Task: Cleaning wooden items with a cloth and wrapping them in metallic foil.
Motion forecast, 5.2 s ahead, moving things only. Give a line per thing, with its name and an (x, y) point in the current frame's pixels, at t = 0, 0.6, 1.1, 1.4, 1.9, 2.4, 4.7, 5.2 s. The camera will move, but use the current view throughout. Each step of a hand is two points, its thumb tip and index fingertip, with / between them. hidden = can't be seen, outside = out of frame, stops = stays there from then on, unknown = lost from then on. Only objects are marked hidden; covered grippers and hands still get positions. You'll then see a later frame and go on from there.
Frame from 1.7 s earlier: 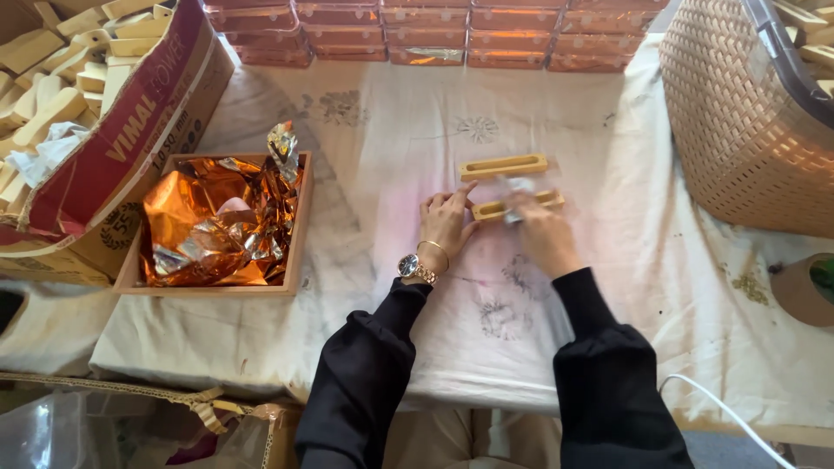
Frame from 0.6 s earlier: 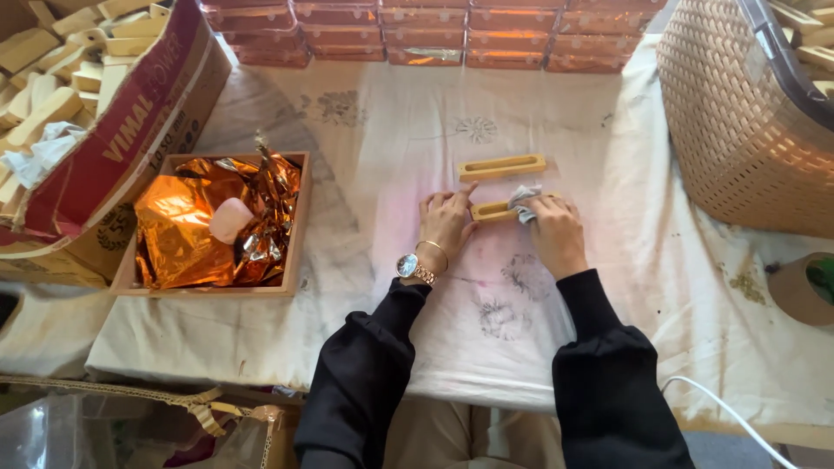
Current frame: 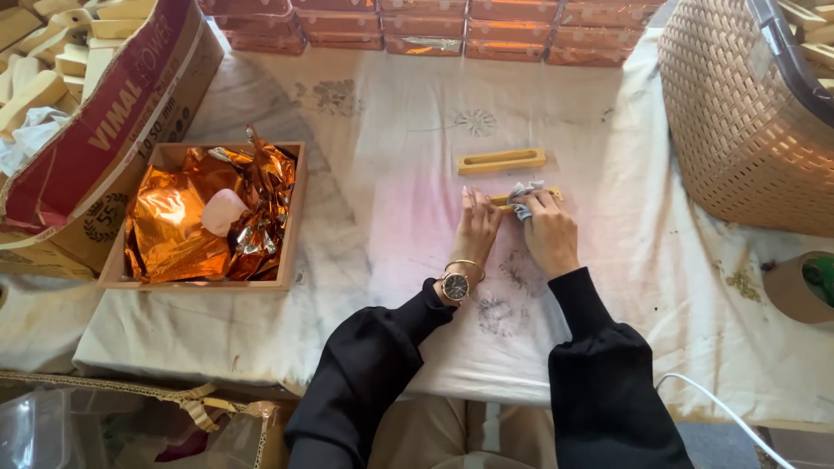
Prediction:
white wiping cloth: (523, 198) (524, 198) (536, 190) (524, 185) (492, 205) (487, 202) (529, 190) (525, 192)
left hand: (483, 222)/(483, 200) (483, 223)/(483, 197) (477, 208)/(478, 205) (471, 199)/(466, 193) (475, 210)/(472, 203) (479, 222)/(473, 185) unknown
right hand: (530, 212)/(516, 200) (529, 210)/(517, 199) (551, 199)/(544, 177) (535, 211)/(516, 192) (508, 231)/(486, 210) (498, 231)/(478, 210) (531, 219)/(519, 200) (528, 217)/(515, 198)

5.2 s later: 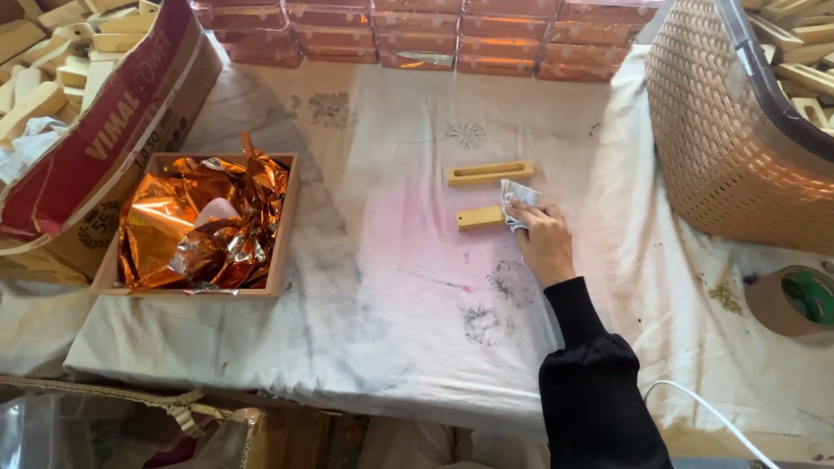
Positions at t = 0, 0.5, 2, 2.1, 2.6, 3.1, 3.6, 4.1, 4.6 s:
white wiping cloth: (517, 201) (518, 199) (527, 195) (500, 200) (503, 200) (505, 200) (509, 201) (481, 207) (496, 231)
right hand: (520, 225)/(508, 207) (520, 223)/(508, 205) (522, 223)/(511, 202) (506, 230)/(494, 210) (507, 229)/(496, 211) (510, 231)/(498, 211) (512, 230)/(501, 211) (486, 236)/(476, 219) (396, 371)/(389, 290)

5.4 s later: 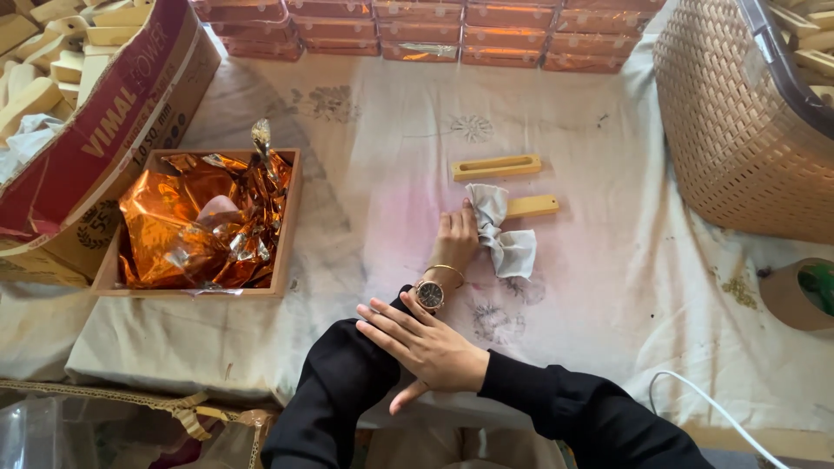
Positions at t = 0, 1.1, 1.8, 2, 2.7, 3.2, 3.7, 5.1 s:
white wiping cloth: (499, 229) (485, 204) (490, 201) (532, 192) (484, 204) (489, 202) (491, 201) (509, 199)
right hand: (390, 414)/(365, 321) (485, 235)/(478, 206) (508, 231)/(488, 203) (532, 223)/(520, 197) (494, 234)/(488, 208) (500, 232)/(493, 204) (505, 229)/(492, 206) (514, 225)/(499, 201)

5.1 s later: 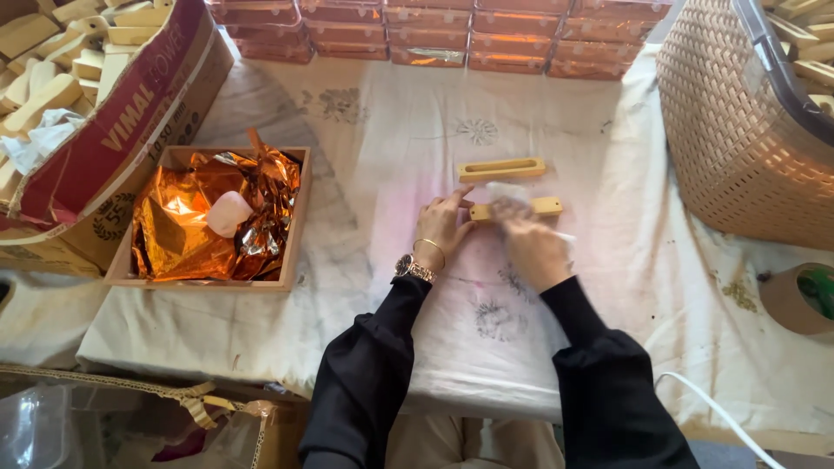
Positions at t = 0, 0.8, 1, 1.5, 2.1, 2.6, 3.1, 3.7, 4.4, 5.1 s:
white wiping cloth: (512, 202) (538, 190) (501, 206) (546, 190) (527, 195) (533, 191) (534, 198) (502, 206) (499, 207) (483, 210)
left hand: (473, 224)/(471, 184) (475, 225)/(475, 187) (463, 218)/(478, 192) (484, 222)/(481, 201) (489, 231)/(475, 215) (472, 221)/(468, 182) (474, 219)/(472, 180) (475, 223)/(472, 182) (474, 223)/(472, 181) (531, 409)/(531, 421)
right hand: (517, 226)/(502, 203) (535, 217)/(525, 198) (517, 237)/(495, 208) (552, 211)/(535, 189) (532, 219)/(512, 196) (536, 217)/(520, 192) (541, 215)/(526, 202) (516, 220)/(502, 210) (517, 224)/(498, 215) (503, 229)/(483, 215)

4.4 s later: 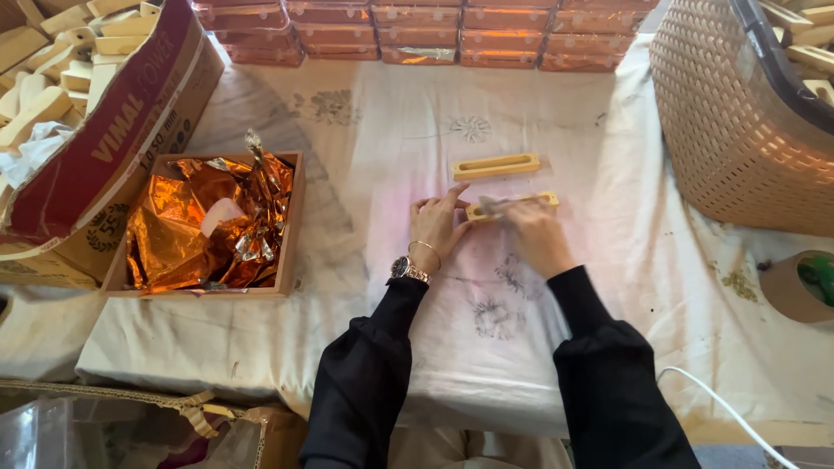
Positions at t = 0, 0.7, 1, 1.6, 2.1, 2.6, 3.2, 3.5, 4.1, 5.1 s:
white wiping cloth: (494, 207) (478, 210) (482, 211) (478, 213) (527, 203) (523, 205) (497, 200) (483, 210) (524, 201) (538, 216)
slotted wooden block: (512, 206) (506, 211) (509, 212) (507, 214) (508, 211) (508, 210) (511, 212) (502, 215) (437, 149) (403, 169)
slotted wooden block: (496, 167) (496, 167) (496, 167) (496, 167) (496, 167) (496, 167) (496, 167) (496, 167) (496, 167) (503, 207)
left hand: (469, 224)/(466, 182) (525, 415)/(525, 426) outside (558, 291)/(582, 282) (467, 224)/(470, 205) (465, 226)/(465, 198) (463, 225)/(458, 195) (462, 225)/(458, 191) (409, 181)/(402, 155) (461, 213)/(468, 211)
right hand: (512, 224)/(493, 215) (498, 229)/(478, 216) (499, 227)/(481, 215) (498, 230)/(481, 213) (535, 218)/(514, 207) (530, 220)/(511, 210) (479, 246)/(488, 200) (458, 258)/(470, 208) (532, 234)/(523, 202) (528, 205)/(549, 195)

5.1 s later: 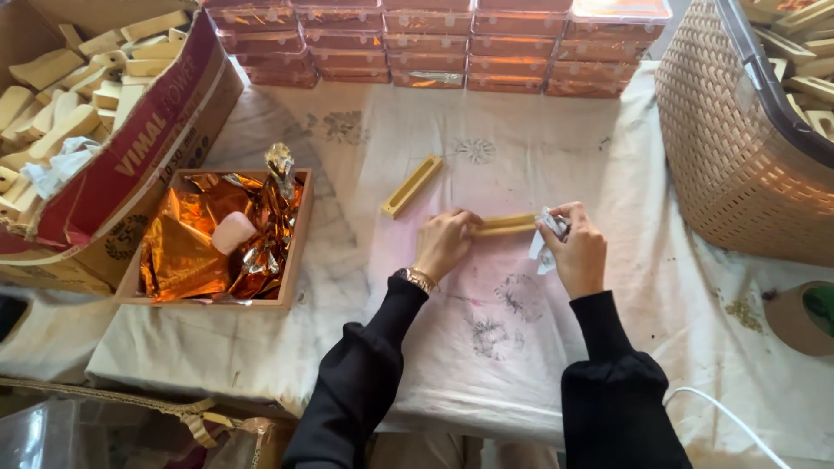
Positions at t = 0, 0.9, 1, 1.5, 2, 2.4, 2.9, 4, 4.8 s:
white wiping cloth: (546, 236) (526, 229) (528, 226) (532, 230) (524, 235) (499, 230) (492, 229) (525, 225) (489, 227)
left hand: (470, 230)/(477, 228) (473, 243)/(471, 216) (471, 242)/(472, 216) (470, 242)/(473, 214) (470, 244)/(470, 200) stops
right hand: (537, 224)/(558, 215) (518, 238)/(516, 228) (532, 235)/(524, 224) (539, 239)/(527, 227) (524, 241)/(514, 222) (513, 245)/(496, 228) (515, 245)/(492, 226) (538, 233)/(518, 219) (496, 249)/(480, 235)

